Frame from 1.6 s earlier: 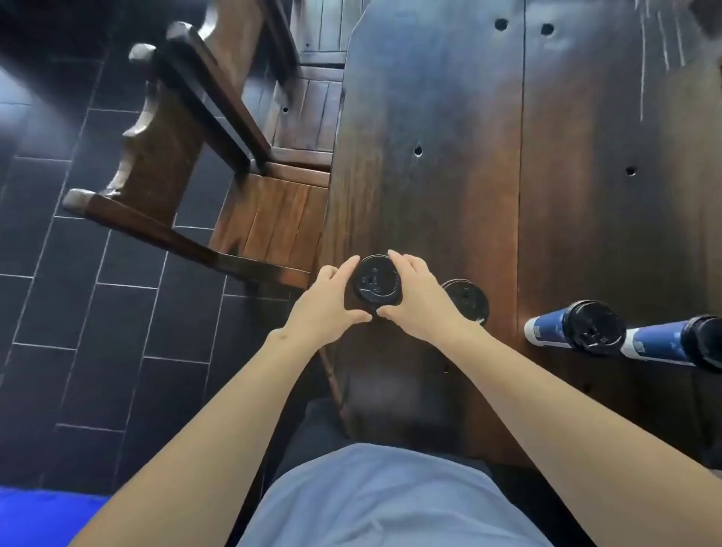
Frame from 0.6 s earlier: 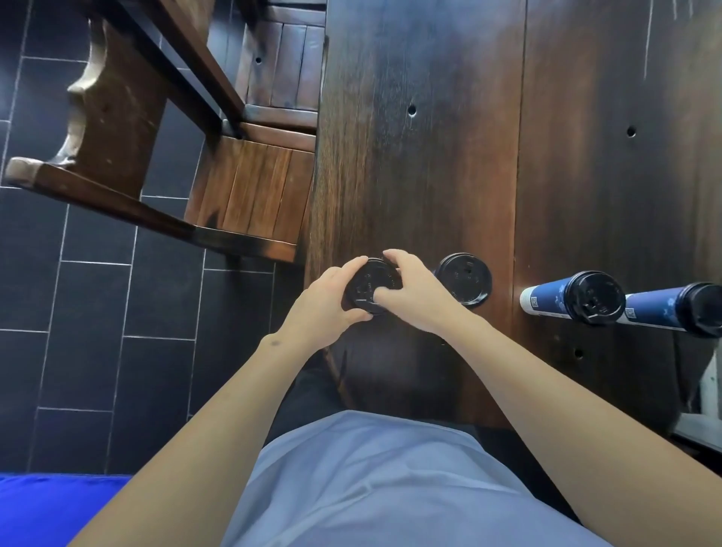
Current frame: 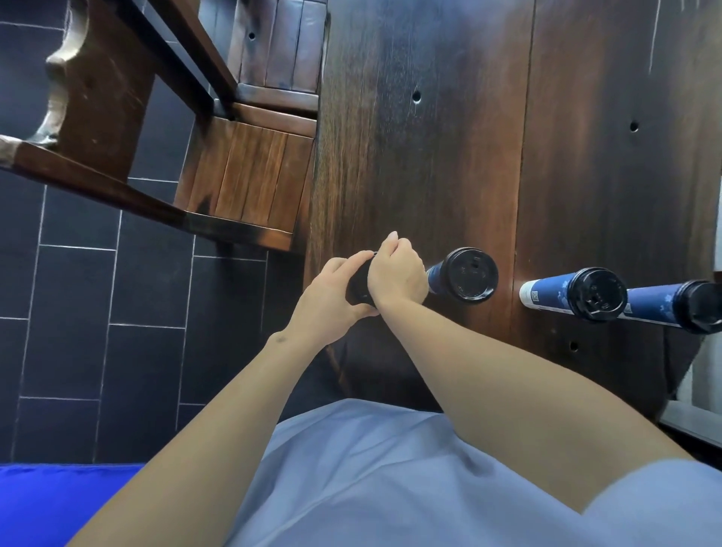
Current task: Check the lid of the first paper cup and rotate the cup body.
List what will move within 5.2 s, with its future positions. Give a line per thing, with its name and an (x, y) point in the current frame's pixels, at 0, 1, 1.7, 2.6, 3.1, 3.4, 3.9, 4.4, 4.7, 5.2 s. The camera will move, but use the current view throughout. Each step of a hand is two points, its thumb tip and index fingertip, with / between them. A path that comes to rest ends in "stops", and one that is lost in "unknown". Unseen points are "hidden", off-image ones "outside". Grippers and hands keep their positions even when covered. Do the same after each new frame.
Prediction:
blue paper cup with black lid: (363, 284) (362, 285) (377, 281) (379, 268) (375, 287) (374, 283) (423, 290) (453, 285) (457, 275) (463, 261)
left hand: (377, 305)/(370, 251) (378, 303)/(371, 254) (378, 312)/(369, 257) (377, 294)/(372, 244) (373, 318)/(379, 251) (360, 309)/(359, 241) (368, 324)/(364, 244) (391, 322)/(394, 218) (402, 315)/(394, 211) (404, 308)/(390, 187)
right hand: (397, 234)/(386, 254) (393, 235)/(387, 257) (382, 287)/(392, 254) (381, 296)/(392, 247) (369, 301)/(377, 261) (382, 290)/(390, 253) (461, 316)/(469, 250) (508, 316)/(508, 249) (509, 313)/(529, 228) (532, 300)/(548, 220)

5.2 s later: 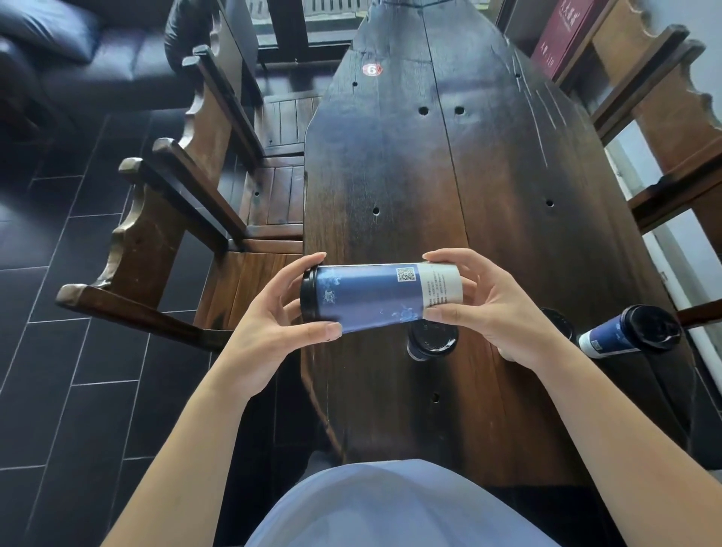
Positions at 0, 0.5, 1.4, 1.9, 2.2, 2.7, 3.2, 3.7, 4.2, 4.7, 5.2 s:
blue paper cup with black lid: (378, 295) (380, 298) (376, 299) (376, 300) (378, 299) (378, 297) (379, 294) (378, 297) (377, 313) (384, 310) (370, 306)
left hand: (339, 331)/(325, 259) (343, 337)/(328, 260) (337, 333)/(323, 259) (333, 342)/(322, 262) (333, 325)/(324, 261) (341, 351)/(329, 256) (345, 338)/(327, 258) (339, 341)/(331, 258) (342, 330)/(332, 251) (343, 321)/(328, 274) (343, 292)/(326, 263)
right hand: (429, 313)/(428, 261) (438, 315)/(431, 269) (429, 325)/(423, 264) (427, 322)/(426, 257) (432, 323)/(429, 263) (433, 307)/(427, 272) (427, 328)/(420, 266) (426, 327)/(418, 273) (416, 341)/(409, 286) (428, 329)/(422, 281) (387, 365)/(390, 305)

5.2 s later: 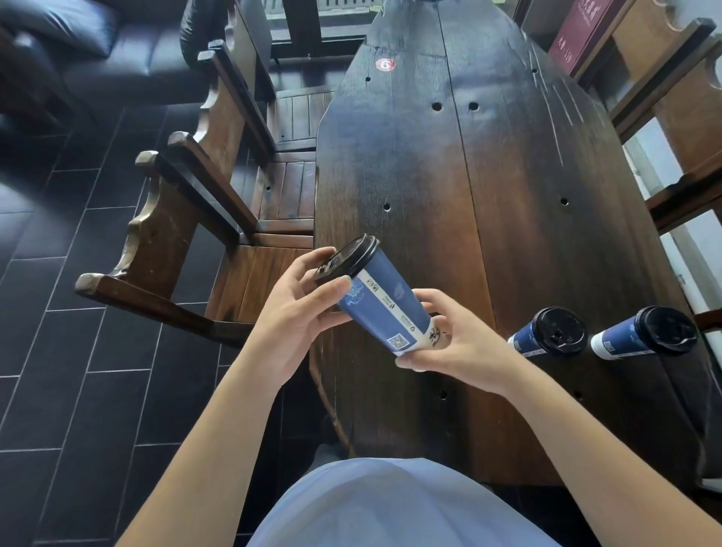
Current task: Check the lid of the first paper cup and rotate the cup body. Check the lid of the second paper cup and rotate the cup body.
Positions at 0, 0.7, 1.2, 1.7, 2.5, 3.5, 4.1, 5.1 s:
blue paper cup with black lid: (381, 299) (373, 320) (358, 322) (352, 315) (351, 324) (356, 319) stops
left hand: (355, 284)/(338, 256) (363, 303)/(349, 263) (361, 322)/(349, 280) (351, 339)/(343, 294) (348, 350)/(344, 306) (380, 332)/(370, 281) (436, 349)/(425, 301) (442, 351)/(433, 311)
right hand: (397, 359)/(401, 299) (384, 284)/(375, 254) (367, 320)/(367, 281) (360, 341)/(361, 295) (358, 347)/(355, 306) (409, 340)/(417, 293) (450, 297)/(455, 287) (446, 287)/(440, 306)

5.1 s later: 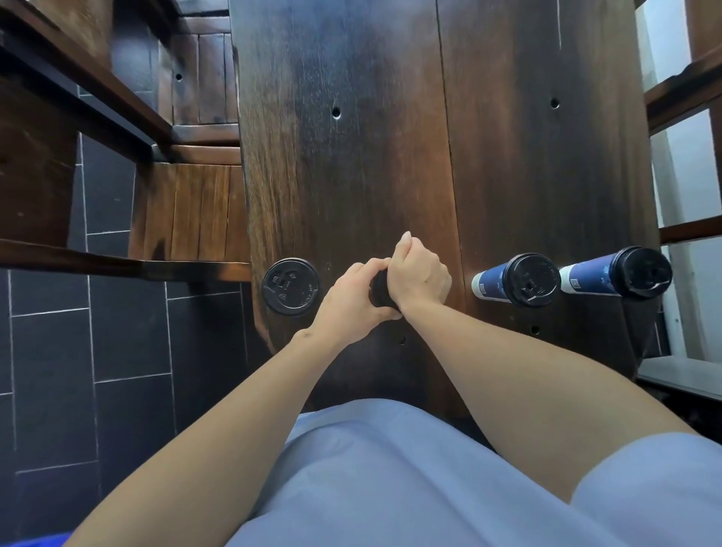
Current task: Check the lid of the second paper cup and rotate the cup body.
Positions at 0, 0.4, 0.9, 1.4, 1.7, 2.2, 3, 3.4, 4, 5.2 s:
blue paper cup with black lid: (385, 289) (383, 287) (385, 286) (402, 287) (401, 276) (401, 281) (419, 303) (423, 290) (433, 273) (439, 266)
left hand: (401, 313)/(392, 265) (402, 311)/(391, 264) (399, 314)/(390, 261) (397, 316)/(393, 261) (397, 305)/(395, 248) (408, 282)/(405, 216) (415, 309)/(415, 220) (409, 294)/(391, 222) (395, 316)/(389, 225) (397, 300)/(387, 224)
right hand: (409, 234)/(401, 254) (411, 235)/(404, 256) (410, 235)/(398, 259) (404, 317)/(412, 264) (403, 306)/(408, 252) (417, 241)/(416, 214) (416, 283)/(416, 215) (437, 295)/(436, 230) (491, 296)/(484, 242) (478, 299)/(486, 231)

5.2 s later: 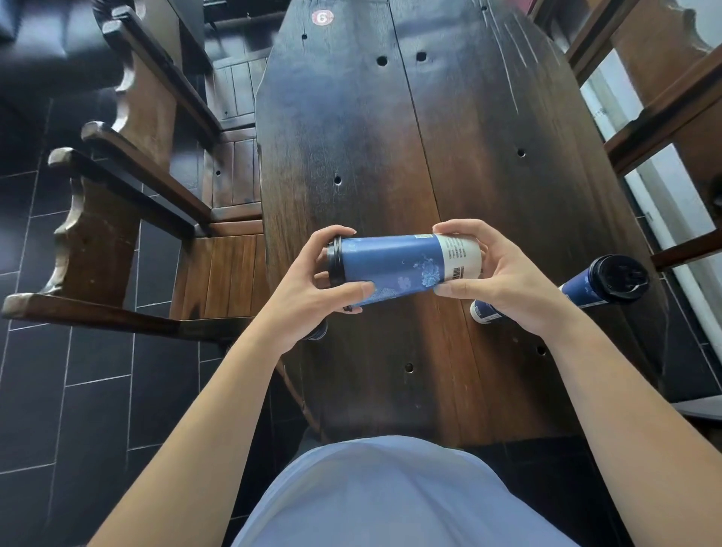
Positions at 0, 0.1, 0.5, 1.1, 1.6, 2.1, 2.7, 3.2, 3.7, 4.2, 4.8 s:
blue paper cup with black lid: (403, 265) (404, 266) (403, 264) (400, 267) (399, 264) (395, 271) (396, 273) (399, 268) (396, 271) (397, 272) (394, 279)
right hand: (439, 290)/(437, 235) (439, 291)/(436, 235) (439, 282)/(440, 238) (437, 289)/(434, 237) (435, 286)/(439, 231) (437, 295)/(434, 244) (435, 301)/(430, 238) (436, 290)/(437, 242) (435, 298)/(430, 243) (435, 291)/(436, 242) (436, 299)/(427, 251)

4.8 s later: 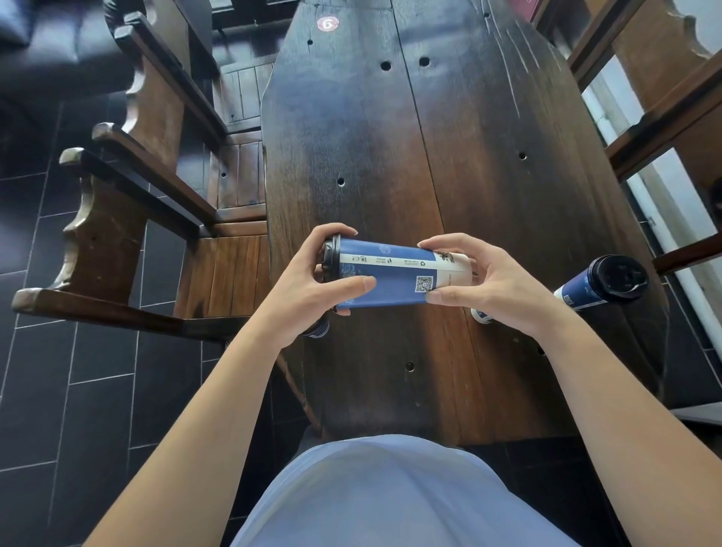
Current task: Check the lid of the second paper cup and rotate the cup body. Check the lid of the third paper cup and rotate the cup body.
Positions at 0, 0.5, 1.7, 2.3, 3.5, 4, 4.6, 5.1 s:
blue paper cup with black lid: (395, 273) (390, 261) (384, 292) (390, 289) (379, 297) (378, 300) (378, 300) (386, 299)
left hand: (370, 281)/(357, 235) (367, 251)/(335, 207) (373, 244)/(368, 230) (384, 262)/(372, 234) (379, 324)/(365, 277) (377, 326)/(366, 282) (377, 327)/(365, 283) (398, 315)/(379, 271)
right hand: (435, 292)/(427, 246) (415, 299)/(417, 246) (406, 238)/(395, 218) (399, 260)/(395, 230) (392, 321)/(384, 276) (390, 323)/(385, 280) (389, 324)/(384, 280) (402, 322)/(403, 277)

